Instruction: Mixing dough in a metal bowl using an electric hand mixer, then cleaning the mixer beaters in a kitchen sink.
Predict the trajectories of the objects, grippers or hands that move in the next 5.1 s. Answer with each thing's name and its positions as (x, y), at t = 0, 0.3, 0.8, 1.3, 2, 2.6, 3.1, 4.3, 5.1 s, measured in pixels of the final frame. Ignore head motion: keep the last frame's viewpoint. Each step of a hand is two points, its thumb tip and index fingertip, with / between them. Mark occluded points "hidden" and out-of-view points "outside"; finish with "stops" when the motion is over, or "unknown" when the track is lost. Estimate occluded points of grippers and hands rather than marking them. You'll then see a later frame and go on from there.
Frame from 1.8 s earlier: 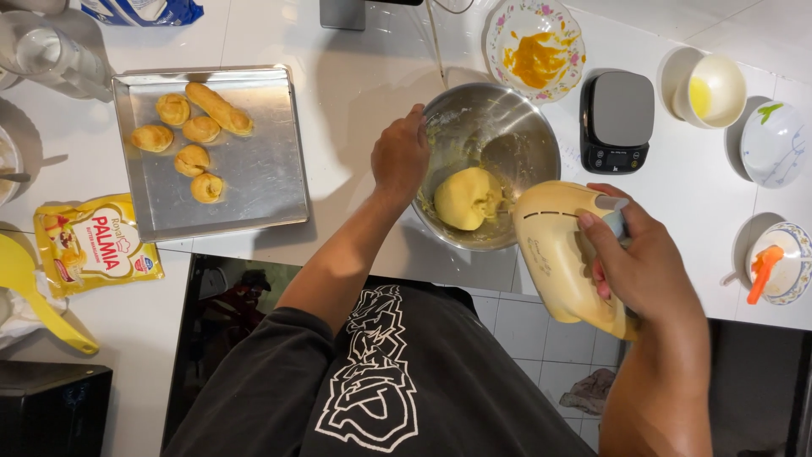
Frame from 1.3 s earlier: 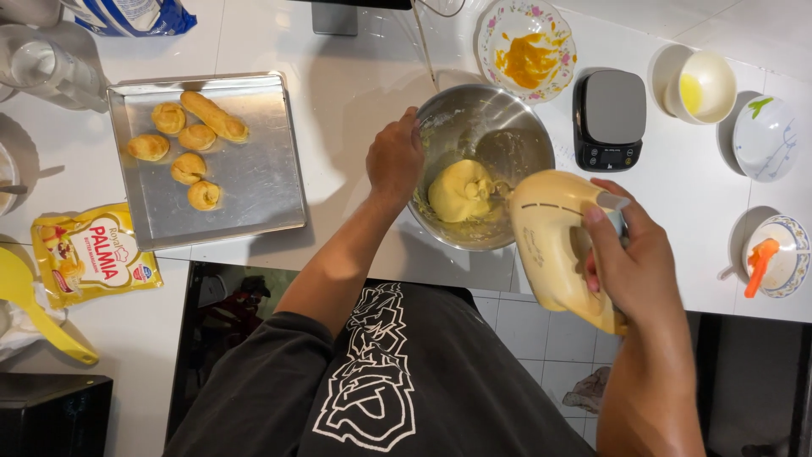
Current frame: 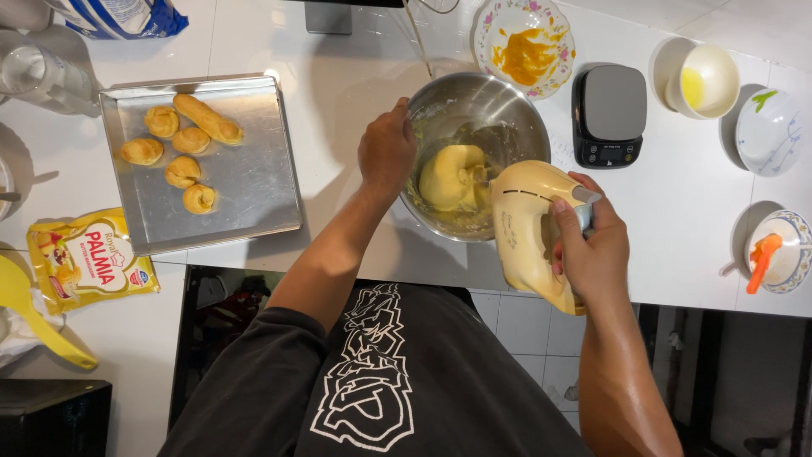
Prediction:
cream electric hand mixer: (539, 231) (561, 266) (532, 231) (533, 238) (514, 238) (536, 253) (558, 265) (539, 232) (542, 244)
right hand: (559, 204)/(569, 179) (583, 239)/(587, 216) (547, 202)/(555, 175) (546, 210)/(555, 183) (526, 215)/(540, 183) (547, 227)/(555, 200) (582, 239)/(587, 211) (567, 198)/(571, 175) (567, 246)/(582, 201)

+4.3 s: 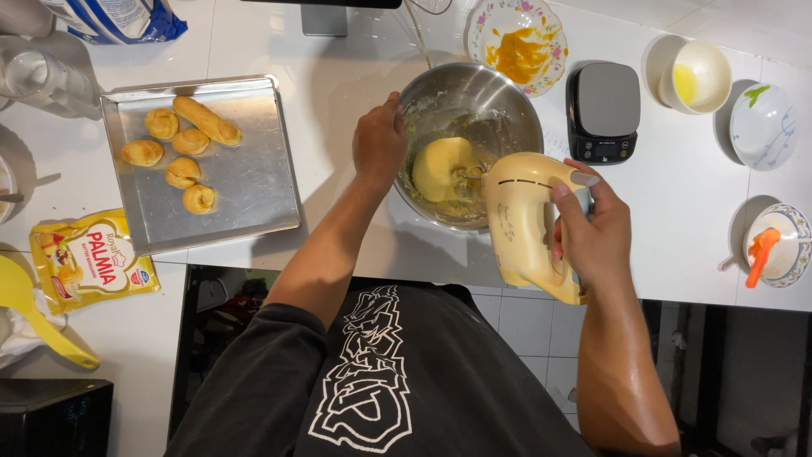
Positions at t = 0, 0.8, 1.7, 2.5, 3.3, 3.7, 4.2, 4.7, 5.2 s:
cream electric hand mixer: (534, 222) (537, 235) (518, 220) (528, 235) (544, 247) (518, 212) (511, 214) (539, 246) (539, 231)
right hand: (560, 188)/(564, 166) (561, 235)/(575, 191) (552, 198)/(553, 170) (546, 213)/(553, 179) (566, 218)/(564, 192) (540, 182)/(546, 155) (528, 192)/(540, 165) (561, 222)/(560, 195) (564, 206)/(567, 181)

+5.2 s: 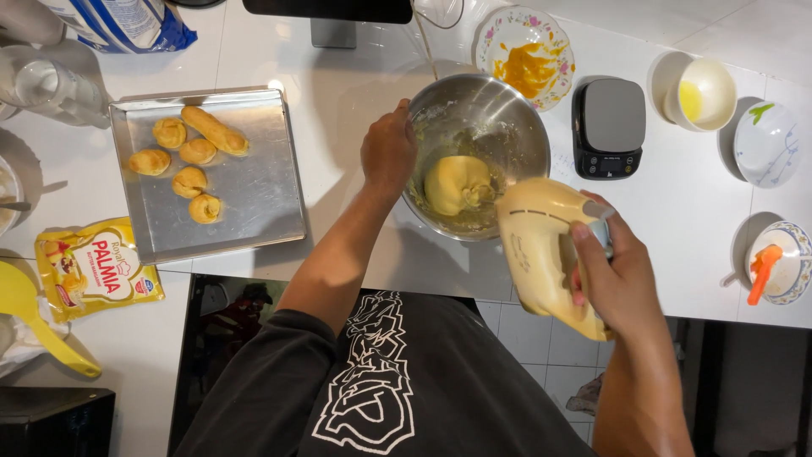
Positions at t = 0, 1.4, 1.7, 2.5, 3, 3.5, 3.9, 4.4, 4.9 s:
cream electric hand mixer: (549, 251) (543, 248) (525, 239) (531, 232) (545, 213) (564, 243) (552, 232) (549, 236) (548, 239)
left hand: (404, 121)/(405, 106) (405, 120)/(405, 104) (406, 119)/(408, 102) (406, 118)/(407, 99) (406, 117)/(407, 98) (435, 131)/(420, 84) (473, 232)/(472, 169) (474, 246)/(486, 183) (476, 245)/(486, 185)
right hand: (576, 228)/(578, 202) (568, 228)/(576, 193) (540, 221)/(547, 190) (545, 207)/(548, 175) (566, 181)/(561, 157) (591, 219)/(589, 190) (576, 208)/(575, 178) stops

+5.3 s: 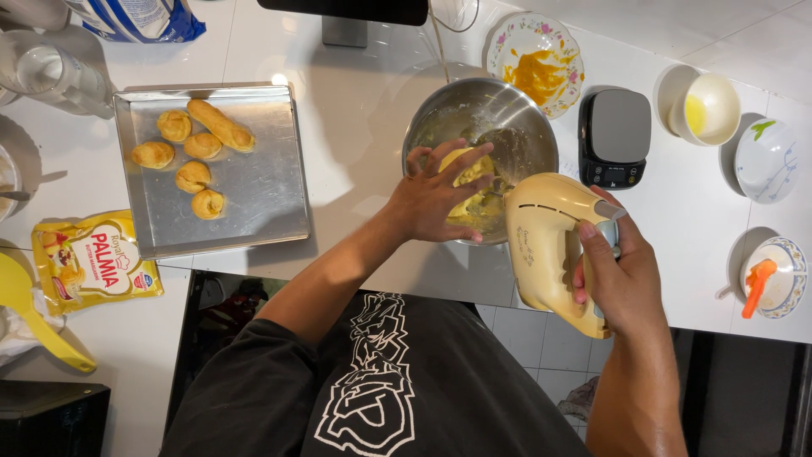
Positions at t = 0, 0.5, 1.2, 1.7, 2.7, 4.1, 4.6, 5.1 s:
cream electric hand mixer: (558, 249) (538, 240) (539, 234) (561, 258) (532, 234) (555, 257) (536, 238) (539, 241)
left hand: (484, 244)/(487, 183) (413, 131)/(416, 118) (413, 129)/(416, 115) (411, 129)/(410, 108) (413, 129)/(413, 113) (414, 132)/(413, 110) (412, 131)/(414, 116) (413, 132)/(415, 116)
right hand: (584, 223)/(584, 192) (551, 215)/(559, 187) (572, 205)/(571, 177) (580, 228)/(573, 202) (562, 207)/(556, 175) (587, 225)/(578, 203) (556, 213)/(561, 185) (555, 219)/(558, 188)

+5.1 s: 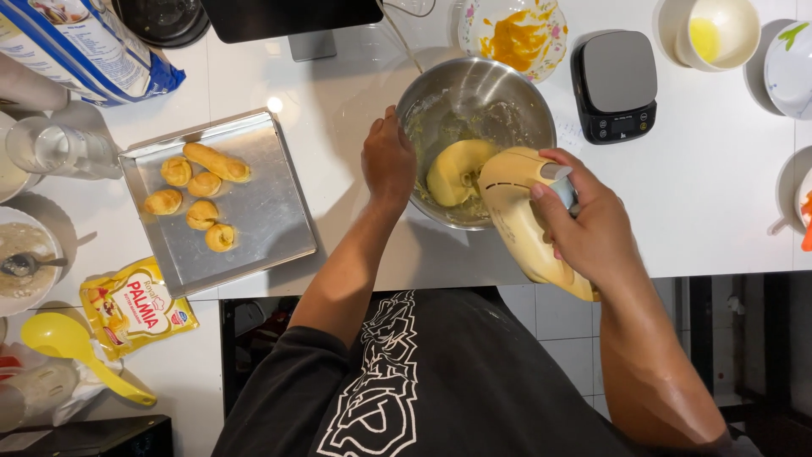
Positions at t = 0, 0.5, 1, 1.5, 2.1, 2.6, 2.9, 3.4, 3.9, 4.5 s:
cream electric hand mixer: (529, 216) (543, 205) (512, 213) (550, 235) (567, 230) (593, 206) (575, 201) (580, 231) (589, 239) (590, 241)
right hand: (540, 190)/(540, 157) (566, 176)/(562, 146) (508, 192)/(508, 156) (554, 204)/(550, 172) (580, 193)/(574, 164) (609, 158)/(599, 147) (594, 153)/(581, 148) (596, 190)/(592, 170) (607, 206)/(606, 175) (608, 207)/(607, 178)

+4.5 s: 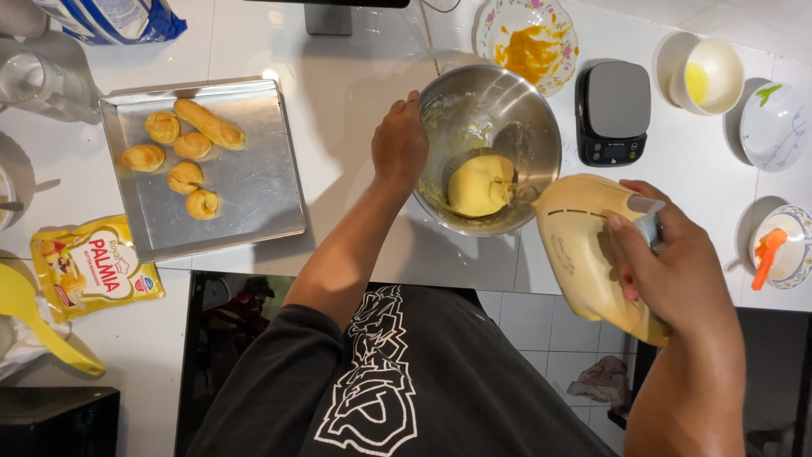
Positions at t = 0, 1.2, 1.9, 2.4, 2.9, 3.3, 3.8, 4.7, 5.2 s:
cream electric hand mixer: (594, 251) (569, 244) (552, 230) (568, 238) (550, 273) (544, 273) (558, 269) (565, 309) (699, 293)
left hand: (409, 123)/(413, 93) (419, 119)/(422, 97) (421, 119)/(424, 97) (413, 125)/(422, 102) (416, 121)/(420, 96) (418, 120)/(422, 97) (418, 117)/(418, 97) (420, 115)/(420, 96) (398, 169)/(383, 144)
right hand: (618, 219)/(616, 193) (582, 216)/(590, 186) (563, 202)/(576, 170) (587, 211)/(591, 175) (615, 278)/(607, 217) (616, 240)/(595, 210) (560, 283)/(610, 210) (631, 328)/(633, 278) (752, 316)/(798, 291)

